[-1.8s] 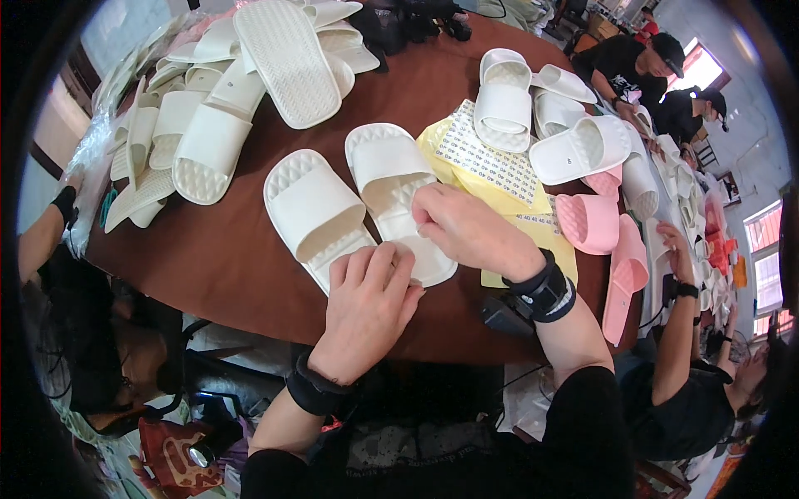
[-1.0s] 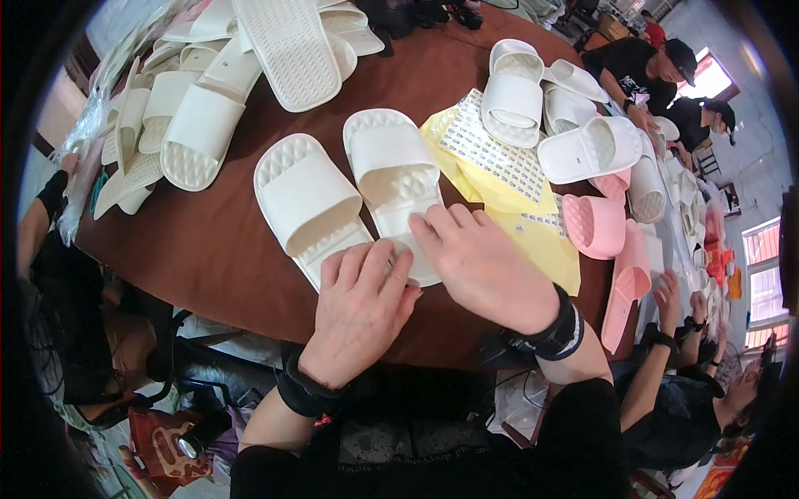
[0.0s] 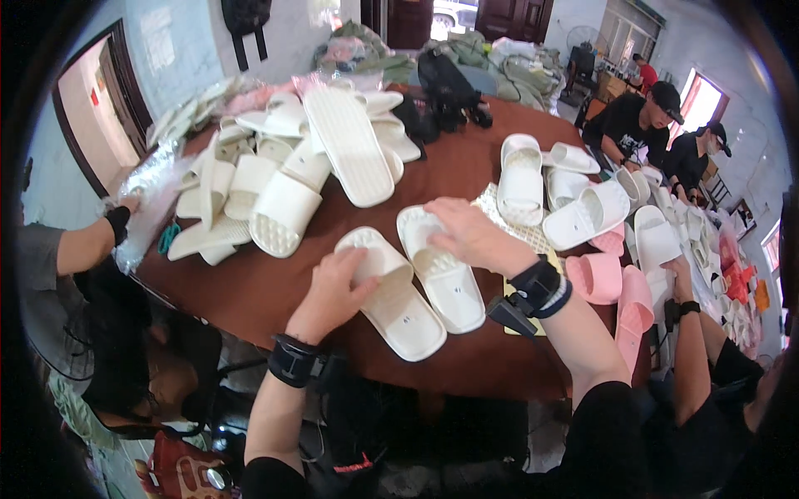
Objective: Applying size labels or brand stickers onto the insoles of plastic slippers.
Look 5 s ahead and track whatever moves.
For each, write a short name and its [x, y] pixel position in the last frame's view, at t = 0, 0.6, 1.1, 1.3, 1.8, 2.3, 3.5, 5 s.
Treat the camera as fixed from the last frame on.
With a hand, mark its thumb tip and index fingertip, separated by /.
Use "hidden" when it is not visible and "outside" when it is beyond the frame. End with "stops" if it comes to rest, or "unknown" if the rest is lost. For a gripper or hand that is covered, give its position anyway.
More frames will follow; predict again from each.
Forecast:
white slide slipper: [391, 294] [363, 293] [359, 292] [355, 292] [357, 292] [344, 294] [636, 216] hidden
white slide slipper: [441, 268] [475, 265] [468, 240] [447, 258] [434, 257] [398, 285] [625, 193] hidden
sheet of size stickers: [506, 222] [506, 222] [506, 222] [506, 222] [506, 222] [506, 222] [506, 222] [539, 244]
left hand: [370, 280]/[362, 252] [346, 306]/[316, 277] [366, 343]/[339, 304] [334, 326]/[304, 293] [321, 319]/[300, 294] [321, 319]/[296, 287] [272, 211]/[254, 193] [511, 261]/[507, 256]
right hand: [435, 240]/[429, 213] [468, 226]/[476, 201] [506, 203]/[513, 212] [477, 218]/[485, 223] [460, 226]/[465, 235] [414, 270]/[416, 273] [644, 231]/[649, 230] [547, 222]/[531, 206]

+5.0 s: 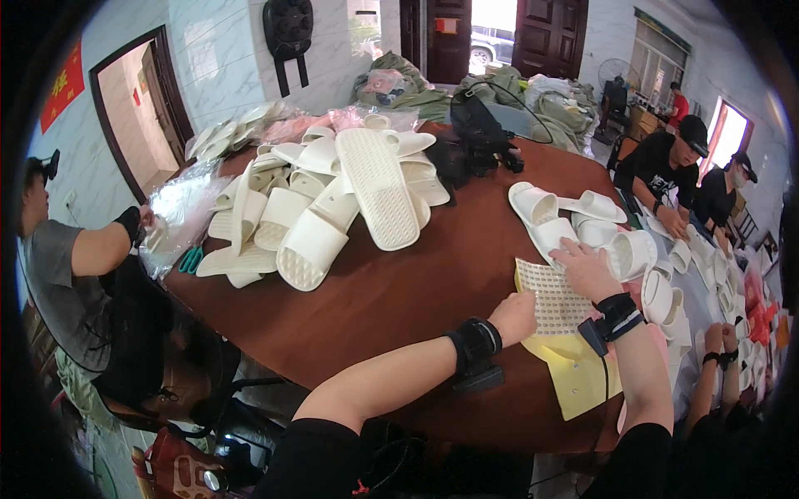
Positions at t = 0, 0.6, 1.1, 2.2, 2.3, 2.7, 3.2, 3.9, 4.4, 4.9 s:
white slipper with textured sole: [377, 188] [377, 188] [385, 191] [646, 201] [668, 209] hidden hidden hidden hidden hidden
bunch of white slippers: [315, 235] [315, 235] [338, 229] [578, 232] [589, 234] [596, 227] stops
nested pair of white slippers: [544, 222] [530, 213] [530, 213] hidden hidden hidden hidden hidden hidden hidden
sheet of size stickers: [556, 299] [543, 326] stops
cream slide slipper: hidden hidden hidden [411, 177] [411, 177] [411, 177] [419, 178] [491, 268] [487, 275] [498, 275]
nested pair of cream slippers: hidden hidden hidden [301, 200] [301, 200] [301, 200] [301, 200] [301, 200] [308, 213] [403, 231]
white slipper with textured sole: hidden hidden hidden [488, 215] [489, 193] stops
left hand: [529, 312]/[526, 306] [293, 209]/[272, 196] [318, 206]/[308, 201] [592, 223]/[584, 221] [606, 232]/[599, 223] [420, 193]/[415, 172] [406, 186]/[405, 184] [334, 173]/[321, 158] [275, 197]/[271, 190] [379, 221]/[375, 200]
right hand: [569, 273]/[554, 256] [443, 221]/[456, 190] [389, 206]/[389, 199] [657, 215]/[650, 210] [680, 220]/[681, 213] [508, 301]/[494, 268] [550, 284]/[544, 280] [538, 234]/[529, 210] [452, 274]/[446, 239] [459, 254]/[454, 226]

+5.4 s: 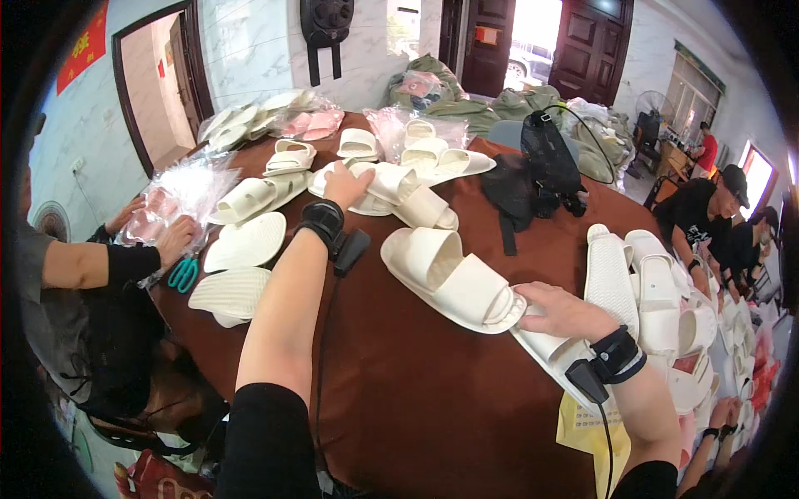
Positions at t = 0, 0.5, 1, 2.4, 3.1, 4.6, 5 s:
cream slide slipper: [556, 349] [538, 353] [519, 338] [569, 348] [569, 348] [507, 450] [459, 434]
white slide slipper: hidden hidden [645, 384] [660, 372] [673, 344] [662, 386] [662, 386]
white slipper with textured sole: [611, 281] [611, 281] [611, 281] [611, 281] [611, 281] [611, 281] [629, 317]
left hand: [372, 174]/[341, 161] [376, 178]/[358, 169] [386, 218]/[383, 204] [485, 444]/[514, 413] [426, 480]/[442, 448] [475, 475]/[473, 426] [449, 454]/[457, 421]
right hand: [519, 323]/[512, 291] [513, 329]/[508, 297] [499, 317]/[499, 301] [644, 381]/[647, 352] [670, 353]/[674, 327] [538, 416]/[545, 382] [624, 322]/[644, 300]

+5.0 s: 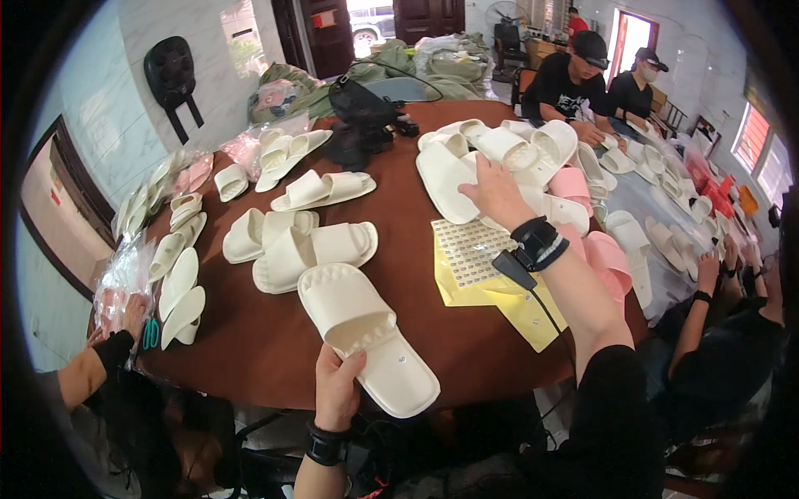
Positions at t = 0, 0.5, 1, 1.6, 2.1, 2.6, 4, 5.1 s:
cream slide slipper: [367, 338] [362, 341] [359, 343] [356, 346] [350, 341] [346, 340] [328, 342] [328, 338]
white slipper with textured sole: [449, 182] [432, 180] [427, 183] [434, 179] [450, 150] [507, 138] [485, 172] [485, 172]
white slide slipper: [630, 253] [630, 253] [630, 253] [630, 253] [630, 253] [630, 253] [621, 249] [635, 282]
left hand: [362, 354]/[357, 328] [353, 359]/[349, 335] [352, 360]/[347, 335] [347, 364]/[341, 339] [343, 358]/[338, 335] [338, 356]/[331, 333] [328, 353]/[321, 333] [326, 348]/[319, 332]
right hand: [460, 190]/[469, 165] [420, 242]/[405, 227] [417, 250]/[403, 234] [441, 196]/[439, 188] [471, 146]/[469, 141] [528, 147]/[531, 155] [633, 240]/[630, 235] [652, 267]/[654, 258]

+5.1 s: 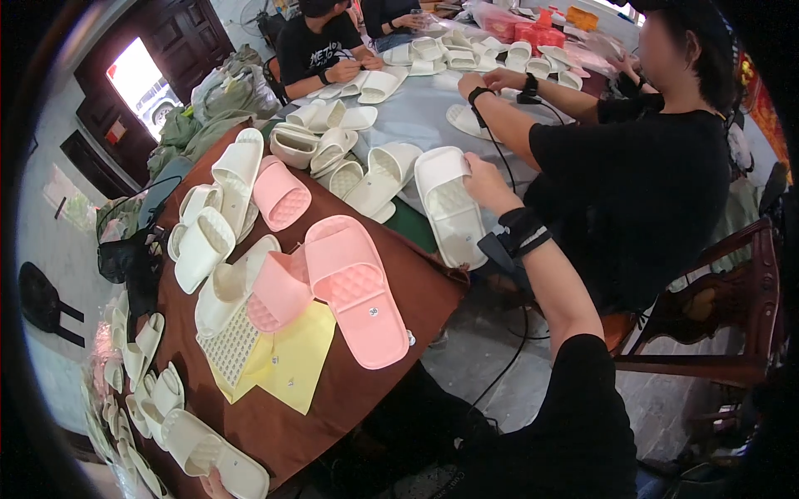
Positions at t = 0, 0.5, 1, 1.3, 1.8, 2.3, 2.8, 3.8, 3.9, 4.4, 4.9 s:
cream slide slipper: [215, 455] [217, 455] [227, 440] [227, 439] [233, 441] [234, 445] [216, 450] [210, 431] [209, 425] [203, 427] [195, 425]
white slide slipper: [451, 207] [436, 194] [449, 96] [302, 183] [209, 376] [225, 381] [224, 398] stops
small size sticker: hidden hidden hidden [370, 249] [266, 402] [269, 403] [266, 413] [249, 424] stops
left hand: [213, 466]/[208, 454] [215, 465]/[208, 453] [228, 463]/[215, 447] [233, 464]/[221, 444] [237, 462]/[223, 443] [237, 466]/[225, 448] [219, 470]/[207, 454] [208, 450]/[197, 432] [206, 447]/[195, 429] [228, 468]/[196, 456] [267, 463]/[245, 445]
right hand: [467, 172]/[465, 160] [456, 171]/[450, 139] [490, 98]/[481, 65] [345, 140]/[329, 94] [206, 331]/[165, 292] [212, 350]/[190, 310] [206, 364]/[182, 340] [221, 371]/[199, 355] [224, 374]/[200, 354] [224, 374]/[200, 354] [220, 368]/[197, 351]

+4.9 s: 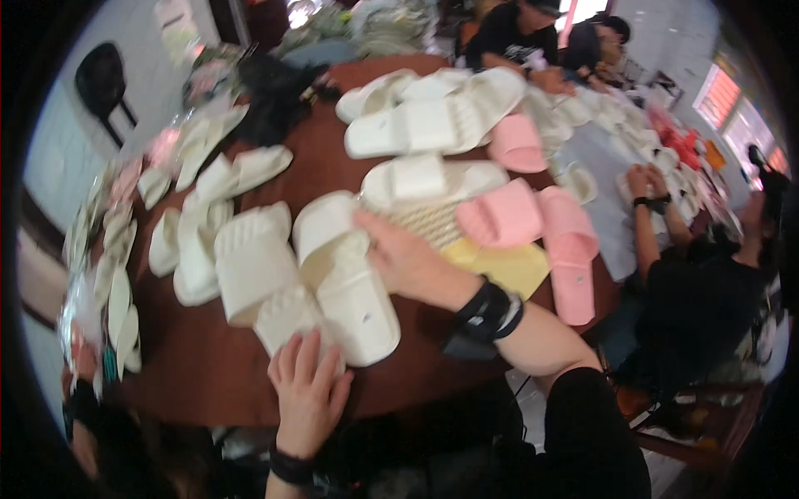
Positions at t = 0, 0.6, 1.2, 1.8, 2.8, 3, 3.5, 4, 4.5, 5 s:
small size sticker: [366, 319] [367, 317] hidden hidden hidden hidden hidden [354, 282] [510, 240] [497, 275]
right hand: [375, 248]/[359, 214] [377, 317]/[359, 308] [373, 317]/[358, 312] [368, 321]/[355, 314] [360, 327]/[350, 315] [362, 324]/[350, 314] [368, 317]/[354, 309] [370, 292]/[356, 281] [511, 250]/[509, 239] [500, 273]/[496, 261]

